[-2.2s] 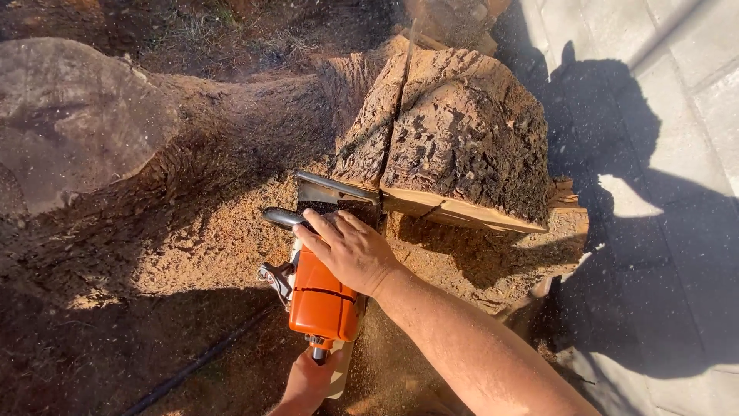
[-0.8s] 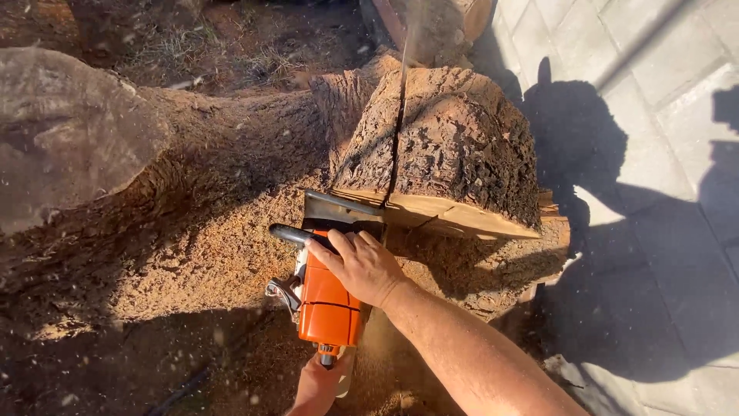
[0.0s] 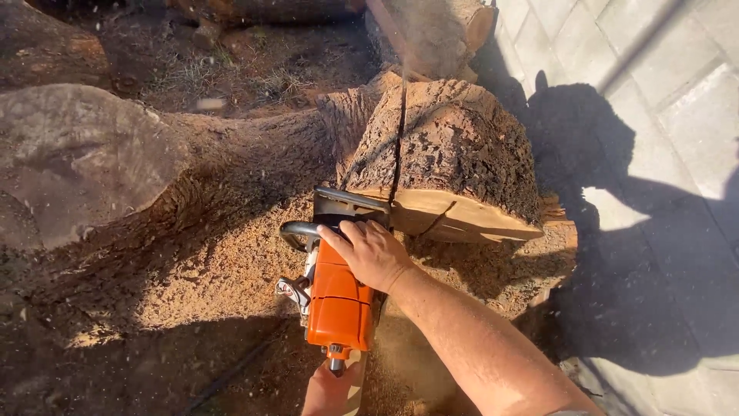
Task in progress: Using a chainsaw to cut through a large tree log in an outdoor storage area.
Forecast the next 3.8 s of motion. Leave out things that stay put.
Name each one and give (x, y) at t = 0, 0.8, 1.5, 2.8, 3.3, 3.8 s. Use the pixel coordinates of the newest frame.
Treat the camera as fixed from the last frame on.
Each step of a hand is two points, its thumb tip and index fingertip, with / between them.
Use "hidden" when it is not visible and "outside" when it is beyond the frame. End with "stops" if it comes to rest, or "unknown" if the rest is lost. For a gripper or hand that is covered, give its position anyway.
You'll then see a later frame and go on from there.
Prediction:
left hand: (357, 365)/(348, 376) (359, 364)/(343, 379) (357, 365)/(339, 379) (357, 364)/(352, 365) (347, 366)/(336, 377) (356, 353)/(347, 361)
right hand: (357, 253)/(322, 230) (361, 246)/(328, 219) (364, 238)/(331, 214) (337, 243)/(318, 218) (344, 261)/(314, 242) (361, 274)/(321, 254)

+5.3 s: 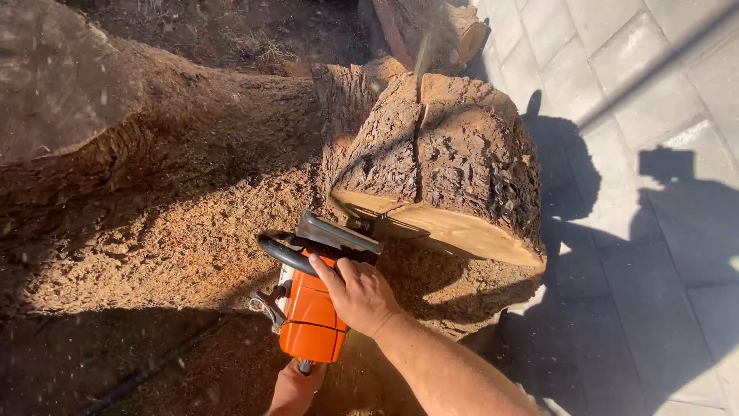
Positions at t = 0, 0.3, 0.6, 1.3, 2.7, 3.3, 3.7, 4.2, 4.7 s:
orange chainsaw: (315, 304) (308, 304) (313, 302) (317, 291) (320, 296) (322, 289) stops
left hand: (325, 358)/(320, 358) (320, 356)/(312, 358) (323, 359)/(312, 355) (331, 359)/(315, 374) (329, 357)/(318, 372) (334, 360)/(318, 377) stops
right hand: (344, 281)/(315, 256) (336, 288)/(306, 265) (338, 280)/(314, 253) (331, 261)/(320, 230) (337, 267)/(322, 243) (341, 254)/(330, 226) (339, 253)/(331, 221) (346, 246)/(327, 218) (347, 248)/(331, 218)

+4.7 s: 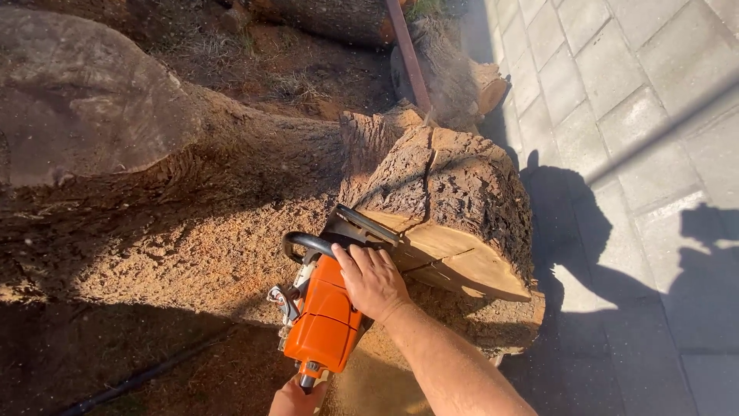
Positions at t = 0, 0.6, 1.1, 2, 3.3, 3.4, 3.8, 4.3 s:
left hand: (326, 379)/(313, 389) (325, 379)/(314, 388) (318, 369)/(303, 377) (316, 371)/(312, 369) (312, 370)/(299, 349) (320, 371)/(310, 362) (317, 362)/(313, 363) (317, 365)/(307, 368)
right hand: (347, 272)/(336, 245) (346, 271)/(336, 245) (338, 287)/(317, 264) (341, 286)/(323, 264) (330, 289)/(321, 266) (329, 291)/(317, 267) (333, 291)/(319, 270) (337, 299)/(319, 276)

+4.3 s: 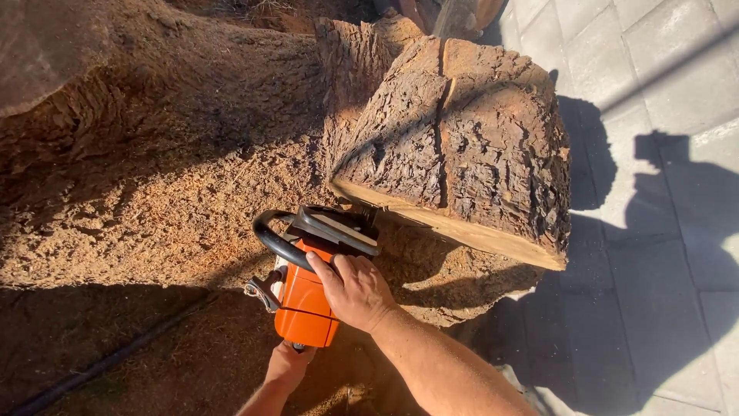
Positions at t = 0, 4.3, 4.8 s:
orange chainsaw: (309, 290) (324, 285) (324, 294)
right hand: (336, 278)/(311, 254) (344, 257)/(338, 227) (349, 259)/(342, 227)

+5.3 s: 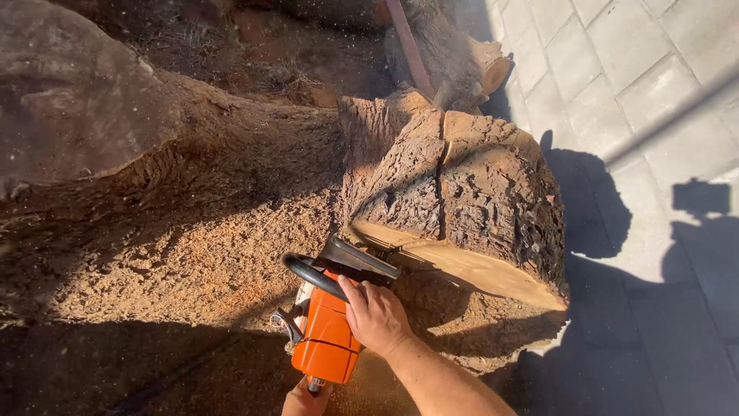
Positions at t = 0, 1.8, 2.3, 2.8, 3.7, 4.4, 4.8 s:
orange chainsaw: (330, 322) (325, 337) (319, 371) (321, 367) outside outside outside
right hand: (350, 305)/(343, 281) (347, 315)/(338, 289) (344, 338)/(334, 313) (346, 336)/(341, 307) (323, 403)/(321, 367) outside outside

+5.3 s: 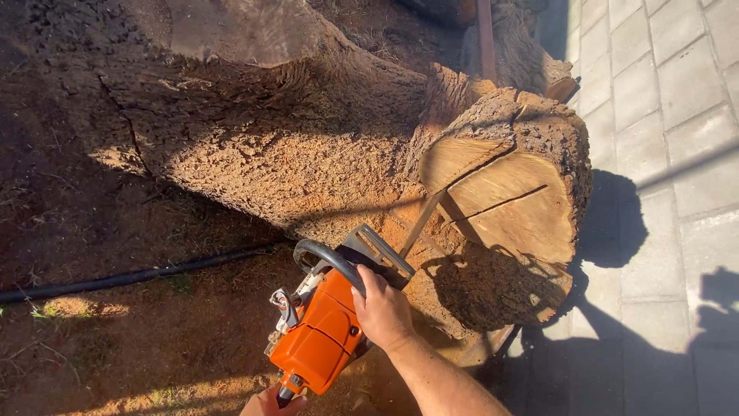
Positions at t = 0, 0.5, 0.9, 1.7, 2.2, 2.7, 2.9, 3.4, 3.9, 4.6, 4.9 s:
orange chainsaw: (329, 320) (379, 244) (371, 266) (330, 318) (317, 335) (319, 328) (336, 306) (378, 246) (388, 236) (377, 253) (375, 258)
left hand: (307, 394)/(291, 401) (359, 314)/(351, 317) (350, 334)/(343, 338) (308, 391)/(299, 398) (297, 409)/(291, 409) (301, 400)/(295, 394) (317, 376)/(304, 382) (357, 314)/(347, 309) (370, 303)/(357, 295) (356, 324)/(345, 320) (355, 329)/(343, 328)
right hand: (354, 292)/(359, 267) (404, 222)/(410, 206) (392, 242)/(397, 226) (351, 290)/(358, 271) (337, 309)/(346, 288) (340, 302)/(349, 281) (357, 278)/(364, 261) (399, 219)/(404, 208) (412, 207)/(418, 195) (399, 228)/(405, 213) (400, 231)/(406, 218)

